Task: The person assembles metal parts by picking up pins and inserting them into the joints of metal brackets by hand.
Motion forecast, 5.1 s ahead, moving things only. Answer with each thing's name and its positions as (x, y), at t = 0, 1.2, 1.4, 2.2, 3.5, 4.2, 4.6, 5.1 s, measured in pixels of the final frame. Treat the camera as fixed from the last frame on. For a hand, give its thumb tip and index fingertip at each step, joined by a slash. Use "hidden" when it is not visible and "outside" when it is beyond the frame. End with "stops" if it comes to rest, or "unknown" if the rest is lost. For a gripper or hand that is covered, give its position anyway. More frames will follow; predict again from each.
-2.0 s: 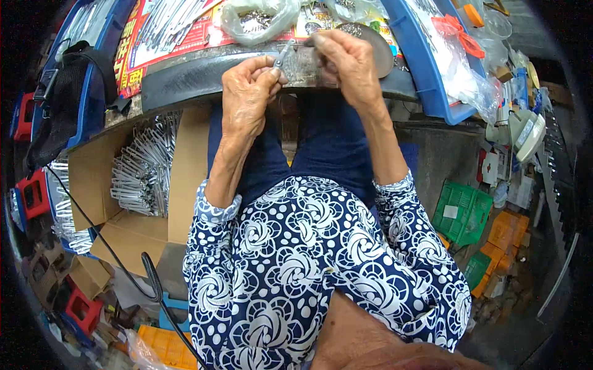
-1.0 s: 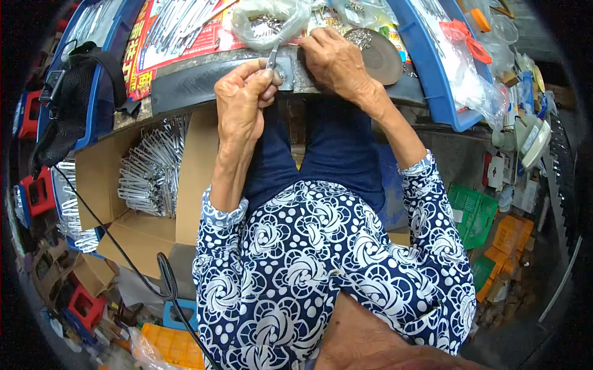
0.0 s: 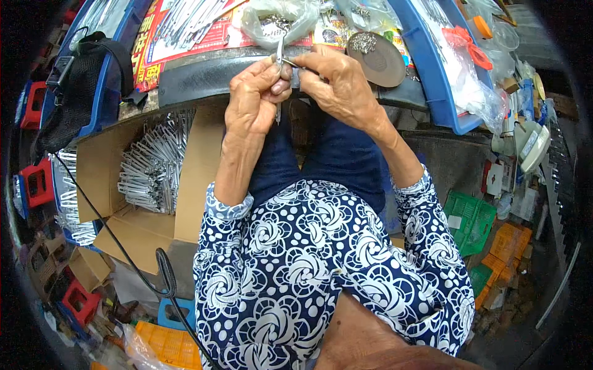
long silver metal bracket: (280, 72) (282, 70) (283, 70) (288, 65) (284, 60) (281, 59) stops
left hand: (276, 66)/(284, 65) (280, 68)/(286, 60) (283, 67)/(287, 59) (291, 70)/(294, 63) (281, 67)/(281, 60) (278, 64)/(281, 59) (273, 62)/(280, 58) (273, 58)/(279, 54)
right hand: (305, 71)/(297, 59) (301, 77)/(297, 69) (303, 77)/(300, 71) (319, 85)/(305, 67) (302, 74)/(294, 59) (295, 73)/(290, 60) (292, 65)/(291, 57) (291, 62)/(290, 58)

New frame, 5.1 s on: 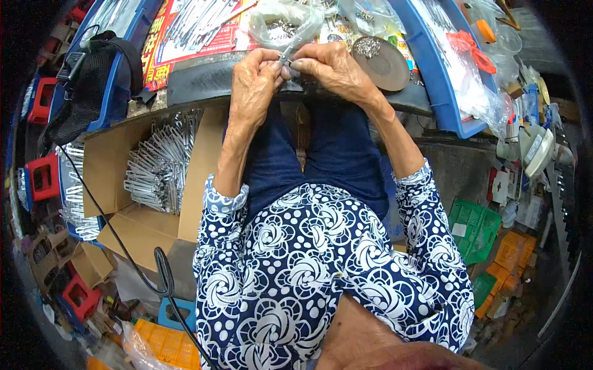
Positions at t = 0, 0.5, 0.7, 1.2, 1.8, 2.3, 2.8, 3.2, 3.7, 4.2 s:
right hand: (296, 66)/(294, 62) (292, 66)/(293, 71) (289, 63)/(291, 71) (289, 63)/(293, 72) (290, 67)/(291, 66) (291, 68)/(293, 70) (289, 70)/(294, 71) (291, 71)/(294, 76) stops

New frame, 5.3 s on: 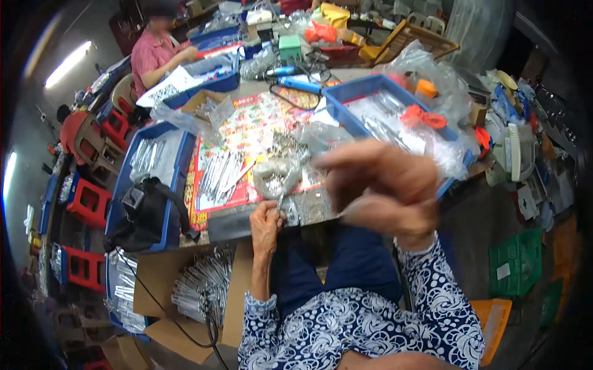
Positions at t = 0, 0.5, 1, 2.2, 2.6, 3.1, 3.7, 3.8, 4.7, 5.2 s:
left hand: (277, 208)/(279, 204) (279, 206)/(282, 205) (277, 206)/(280, 203) (277, 206)/(278, 202) (278, 205)/(279, 201) (278, 205)/(280, 201) (276, 206)/(279, 203) (279, 204)/(281, 201) (289, 204)/(292, 204) (282, 200)/(284, 199)
right hand: (351, 216)/(325, 151) (310, 216)/(301, 209) (435, 258)/(381, 260) (475, 291)/(430, 302) (457, 287)/(421, 295) (447, 278)/(418, 284) (434, 267)/(408, 270) (433, 274)/(405, 275) (304, 206)/(302, 203) (303, 152)/(301, 151)

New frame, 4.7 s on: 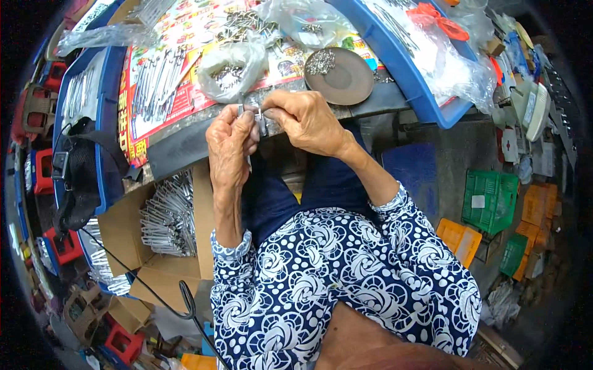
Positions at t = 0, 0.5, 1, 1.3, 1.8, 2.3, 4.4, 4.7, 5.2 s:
long silver metal bracket: (243, 125) (234, 122) (233, 128) (236, 125) (236, 129) (233, 128) (210, 88) (210, 95) (212, 110)
thin metal pin: (259, 111) (258, 104) (251, 97) (250, 94) (248, 97) (245, 98) hidden hidden hidden
long silver metal bracket: hidden hidden hidden hidden hidden hidden hidden (290, 79) (259, 86)
left hand: (250, 111)/(254, 108) (238, 106)/(243, 103) (234, 101)/(236, 100) (234, 102)/(236, 101) (236, 105)/(236, 102) (234, 107)/(232, 104) (220, 87)/(204, 79) (249, 86)/(230, 72) (265, 79)/(271, 70)
right hand: (273, 110)/(270, 107) (270, 33)/(267, 32) (238, 36)/(231, 28) (238, 38)/(230, 29) (250, 24)/(247, 24) outside outside (280, 46)/(274, 51) (301, 49)/(299, 46)

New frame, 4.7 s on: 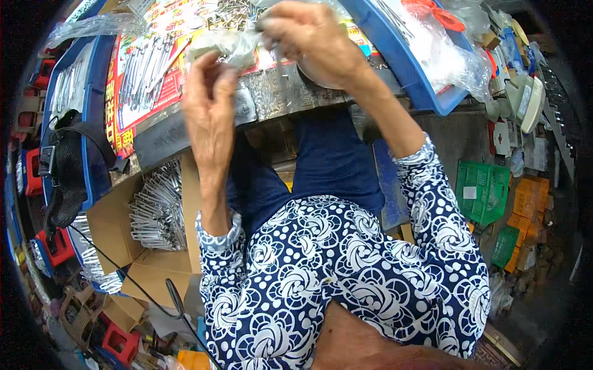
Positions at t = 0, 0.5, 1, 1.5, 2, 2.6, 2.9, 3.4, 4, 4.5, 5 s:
long silver metal bracket: (196, 83) (199, 97) stops
long silver metal bracket: (279, 63) (246, 72) (249, 72) (250, 61) (251, 67) (246, 76) (246, 82) (246, 85) (241, 81) (239, 80) (234, 87)
small metal spring clip: hidden hidden hidden (269, 53) (273, 65) (266, 72) (265, 74) (263, 74) (261, 73) (259, 70) (253, 74)
left hand: (236, 70)/(217, 57) (253, 65)/(259, 55) (259, 69)/(262, 54) (265, 57)/(268, 59) (268, 63)/(270, 65) (260, 72)/(265, 74) (260, 74)/(266, 76) (257, 74)/(265, 73) (252, 72)/(263, 73) (251, 69)/(260, 72) (244, 74)/(252, 73)
right hand: (269, 29)/(263, 35) (290, 35)/(288, 32) (282, 42)/(284, 38) (276, 55)/(276, 50) (293, 47)/(289, 41) (298, 18)/(299, 16) (300, 14)/(304, 14) (298, 14)/(301, 14) (301, 8)/(310, 8) (279, 45)/(275, 46) (263, 74)/(261, 75)

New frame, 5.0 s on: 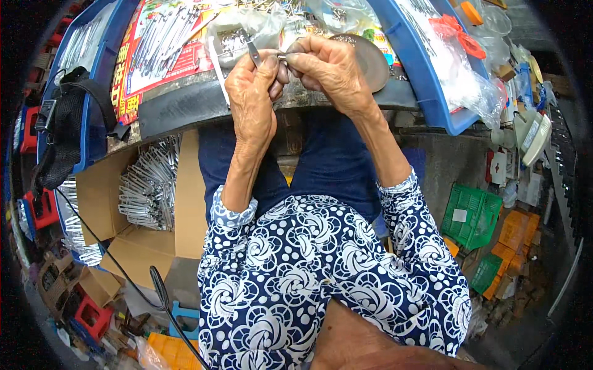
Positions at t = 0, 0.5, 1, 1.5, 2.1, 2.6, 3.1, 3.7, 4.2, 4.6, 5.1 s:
long silver metal bracket: (259, 67) (265, 66) (269, 74) (271, 84) (280, 89) (287, 88) (288, 87) (278, 72) (275, 78) (275, 73) (280, 74)
small metal spring clip: (282, 57) (286, 62) (292, 65) (293, 64) (286, 68) (288, 70) (287, 68) (280, 60) (280, 55) (282, 53) hidden
left hand: (273, 56)/(280, 56) (281, 59)/(287, 58) (288, 64)/(293, 65) (280, 70)/(290, 65) (271, 74)/(288, 66) (284, 74)/(291, 68) (287, 73)/(290, 70) (281, 72)/(280, 58) (279, 74)/(276, 54) (282, 72)/(272, 54) (286, 73)/(269, 57)
right hand: (292, 60)/(289, 61) (297, 60)/(291, 65) (304, 64)/(298, 64) (301, 67)/(300, 70) (298, 64)/(294, 68) (300, 66)/(294, 68) (297, 64)/(293, 67) (288, 56)/(284, 61) (289, 51)/(283, 58) (288, 49)/(281, 55) (278, 61)/(278, 61)

